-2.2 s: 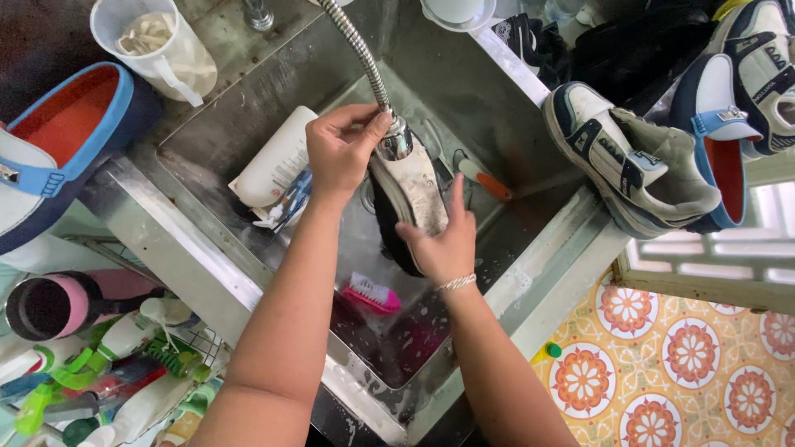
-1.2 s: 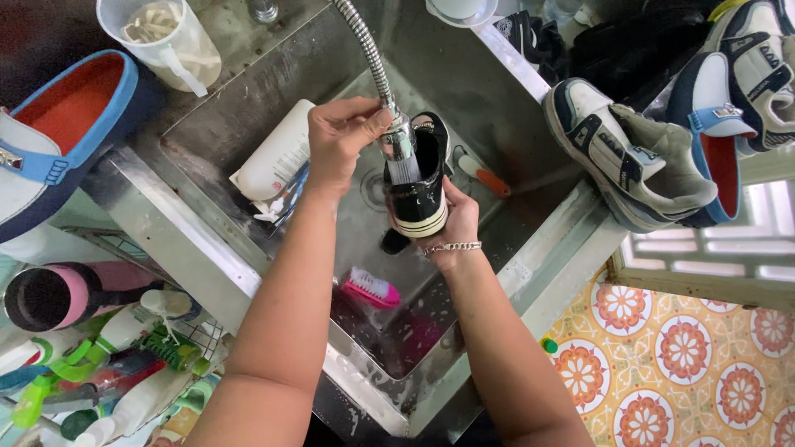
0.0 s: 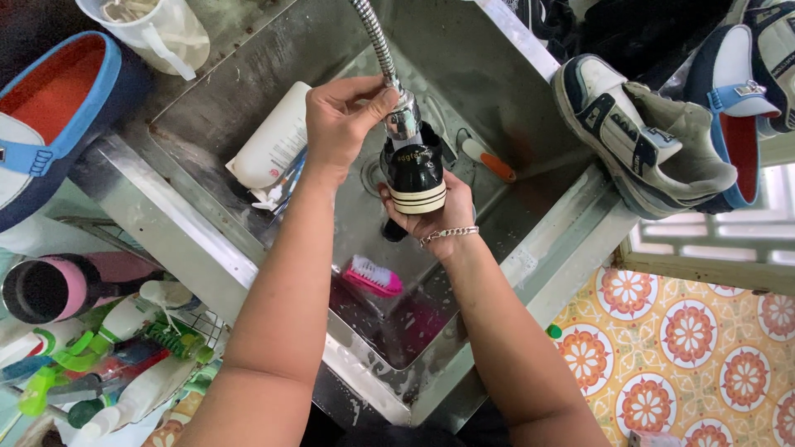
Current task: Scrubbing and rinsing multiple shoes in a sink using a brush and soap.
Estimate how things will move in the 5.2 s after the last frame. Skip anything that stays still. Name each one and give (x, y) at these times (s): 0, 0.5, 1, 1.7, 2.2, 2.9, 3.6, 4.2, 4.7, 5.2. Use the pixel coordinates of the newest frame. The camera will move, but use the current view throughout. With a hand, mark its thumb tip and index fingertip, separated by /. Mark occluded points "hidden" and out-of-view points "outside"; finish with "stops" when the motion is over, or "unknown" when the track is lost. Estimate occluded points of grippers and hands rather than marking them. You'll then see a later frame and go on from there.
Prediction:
black slip-on shoe with striped cream sole: (414, 168) (413, 169) (420, 166) (445, 149) (468, 135) (504, 104) (531, 98) (530, 165) (515, 153) (475, 166)
chrome flexible faucet sprayer: (401, 118) (403, 116) (397, 117) (386, 123) (373, 105) stops
left hand: (395, 94)/(395, 83) (397, 95)/(397, 84) (389, 98)/(389, 88) (382, 93)/(385, 91) (349, 101)/(385, 98) (423, 137)/(430, 122) (481, 165)/(478, 131) (469, 129)/(483, 109) (425, 119)/(427, 94) (295, 5)/outside
right hand: (435, 167)/(394, 166) (435, 159)/(393, 166) (448, 161)/(405, 163) (465, 161)/(445, 148) (473, 169)/(479, 142) (475, 177)/(542, 138) (499, 172)/(536, 136) (511, 206)/(506, 163) (512, 191)/(516, 151) (483, 159)/(491, 147)

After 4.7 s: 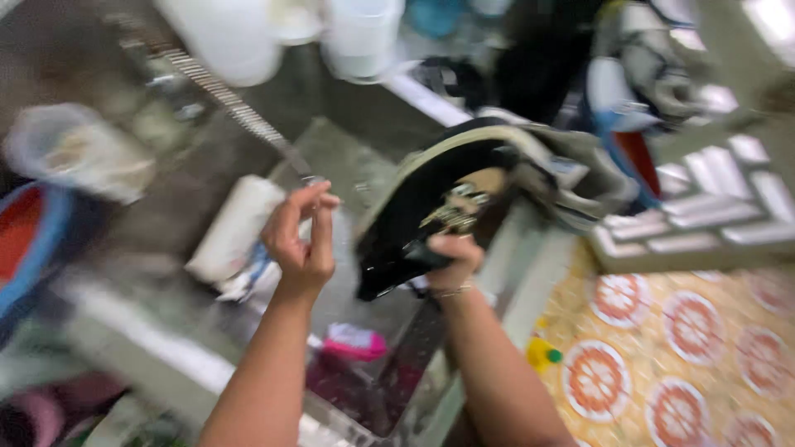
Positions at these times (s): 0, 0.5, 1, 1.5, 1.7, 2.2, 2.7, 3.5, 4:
black slip-on shoe with striped cream sole: (435, 209) (363, 286) (465, 216) (482, 137) (512, 94) (525, 93) (416, 289) (267, 391) (202, 427)
small white tub of cleaning paste: (296, 19) (296, 19) (296, 19) (296, 19) (324, 32) (327, 25) (351, 180) (145, 435) (127, 412)
left hand: (335, 208)/(335, 186) (226, 135)/(214, 108) (243, 160)/(226, 153) (317, 88)/(326, 96) (295, 53)/(315, 75) (300, 56)/(308, 68) (313, 142)/(335, 152) (224, 330)/(240, 300) (201, 327)/(243, 291)
right hand: (443, 241)/(439, 205) (411, 220)/(419, 206) (406, 221)/(420, 217) (408, 218)/(411, 216) (412, 214)/(419, 213) (409, 209)/(415, 209) (394, 226)/(389, 225) (341, 296)/(341, 295) (348, 345)/(346, 303)

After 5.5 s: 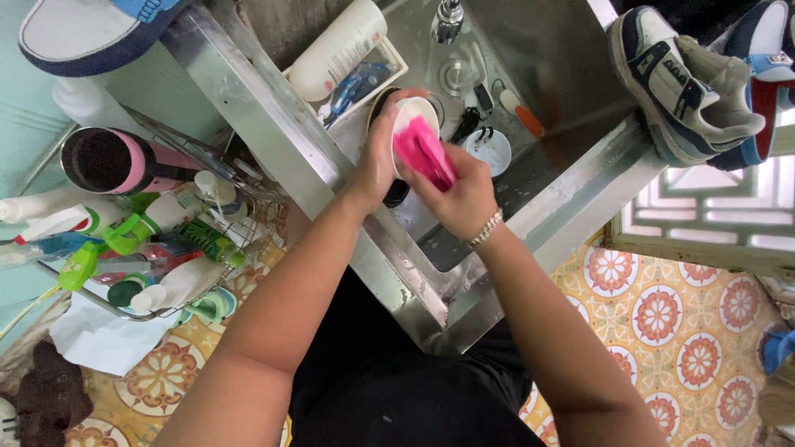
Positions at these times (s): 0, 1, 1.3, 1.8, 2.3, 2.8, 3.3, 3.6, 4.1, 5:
black slip-on shoe with striped cream sole: (388, 155) (388, 155) (388, 155) (388, 155) (388, 155) (478, 142) (715, 394) (636, 390) (686, 443) (647, 434)
pink scrub brush: (424, 154) (415, 188) (437, 172) (537, 131) (557, 112) (556, 131) (559, 250) (537, 303) (535, 307) (518, 307)
small white tub of cleaning paste: (415, 127) (414, 140) (413, 133) (407, 128) (437, 105) stops
left hand: (387, 106)/(421, 94) (378, 91)/(409, 85) (396, 90)/(436, 108) (369, 73)/(425, 82) (408, 153)/(379, 157) (404, 150)/(397, 150) (447, 299)/(437, 212) (453, 284)/(431, 248) (464, 287)/(443, 252) (440, 289)/(448, 251)
right hand: (406, 174)/(421, 158) (404, 188)/(402, 179) (445, 159)/(418, 174) (555, 131)/(519, 119) (564, 115)/(535, 103) (548, 125)/(523, 113) (515, 251)/(531, 207) (493, 293)/(513, 262) (486, 290)/(509, 267) (479, 296)/(503, 274)

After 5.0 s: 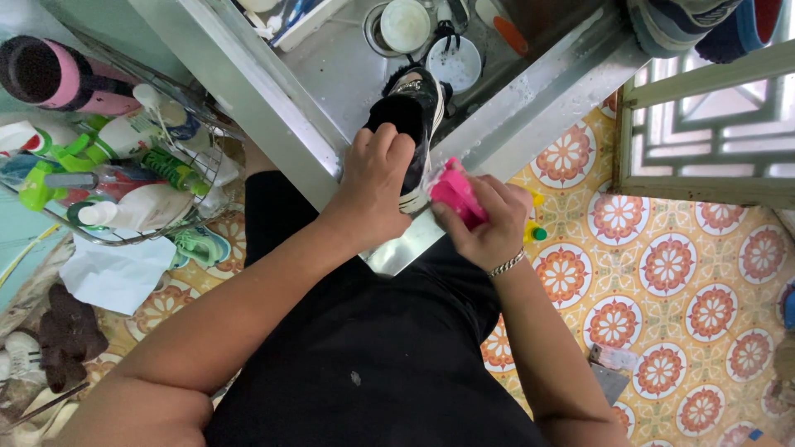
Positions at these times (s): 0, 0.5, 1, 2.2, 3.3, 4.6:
black slip-on shoe with striped cream sole: (407, 130) (412, 122) (415, 117) (414, 114) (421, 126) (422, 126)
pink scrub brush: (456, 195) (447, 195) (433, 205) (433, 201) (431, 195) (452, 155)
left hand: (400, 204)/(401, 156) (406, 206)/(401, 154) (405, 205)/(398, 152) (405, 206)/(393, 155) (391, 214)/(387, 157) (367, 221)/(373, 159)
right hand: (436, 207)/(460, 180) (431, 210)/(446, 184) (415, 222)/(429, 181) (422, 220)/(427, 179) (415, 216)/(423, 178) (438, 174)/(448, 142)

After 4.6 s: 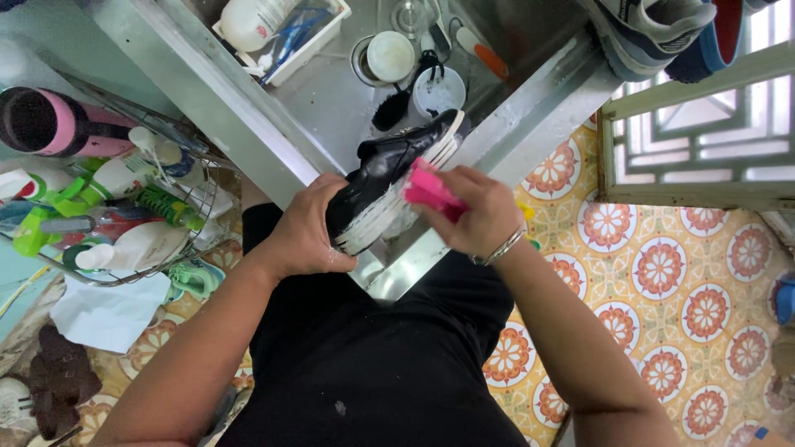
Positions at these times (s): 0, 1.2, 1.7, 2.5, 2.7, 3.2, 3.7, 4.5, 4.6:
black slip-on shoe with striped cream sole: (391, 180) (381, 163) (392, 169) (396, 171) (401, 165) (429, 169) (411, 181) (404, 197) (401, 195)
pink scrub brush: (431, 190) (452, 217) (490, 196) (480, 211) (485, 201) (518, 213) (517, 204) (494, 199) (493, 199)
left hand: (353, 257)/(356, 197) (423, 243)/(386, 202) (441, 216)/(426, 198) (445, 212)/(430, 195) (448, 205)/(433, 183) (463, 212)/(448, 182) (499, 145)/(459, 149) (484, 146)/(475, 159) (479, 142)/(474, 156)
right hand: (419, 209)/(426, 178) (427, 236)/(445, 214) (466, 207)/(488, 193) (460, 207)/(487, 195) (462, 201)/(490, 186) (534, 212)/(521, 174) (499, 215)/(524, 186) (479, 205)/(504, 190) (480, 207)/(500, 191)

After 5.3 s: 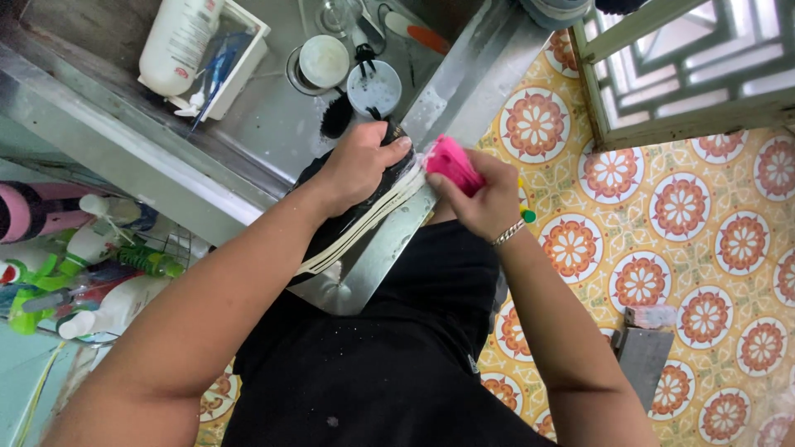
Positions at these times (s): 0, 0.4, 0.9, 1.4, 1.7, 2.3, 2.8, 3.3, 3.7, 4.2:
black slip-on shoe with striped cream sole: (354, 209) (352, 208) (356, 209) (358, 207) (355, 209) (356, 211) (354, 203) (355, 193) (360, 189) (371, 179)
pink scrub brush: (452, 168) (438, 184) (444, 178) (453, 160) (451, 163) (445, 174) (446, 166) (375, 222) (378, 213) (338, 255)
left hand: (407, 141)/(415, 152) (410, 140)/(420, 147) (411, 139)/(421, 148) (409, 140)/(420, 149) (410, 140)/(418, 148) (412, 141)/(419, 149) (405, 127)/(415, 138) (395, 121)/(401, 136) (395, 111)/(400, 127) (394, 104)/(402, 123)
right hand: (428, 188)/(441, 170) (428, 196)/(440, 179) (430, 194)/(442, 165) (433, 183)/(448, 164) (433, 188)/(443, 160) (431, 195)/(443, 167) (421, 186)/(438, 169) (367, 232)/(379, 204) (356, 238)/(367, 215) (337, 267)/(342, 243)

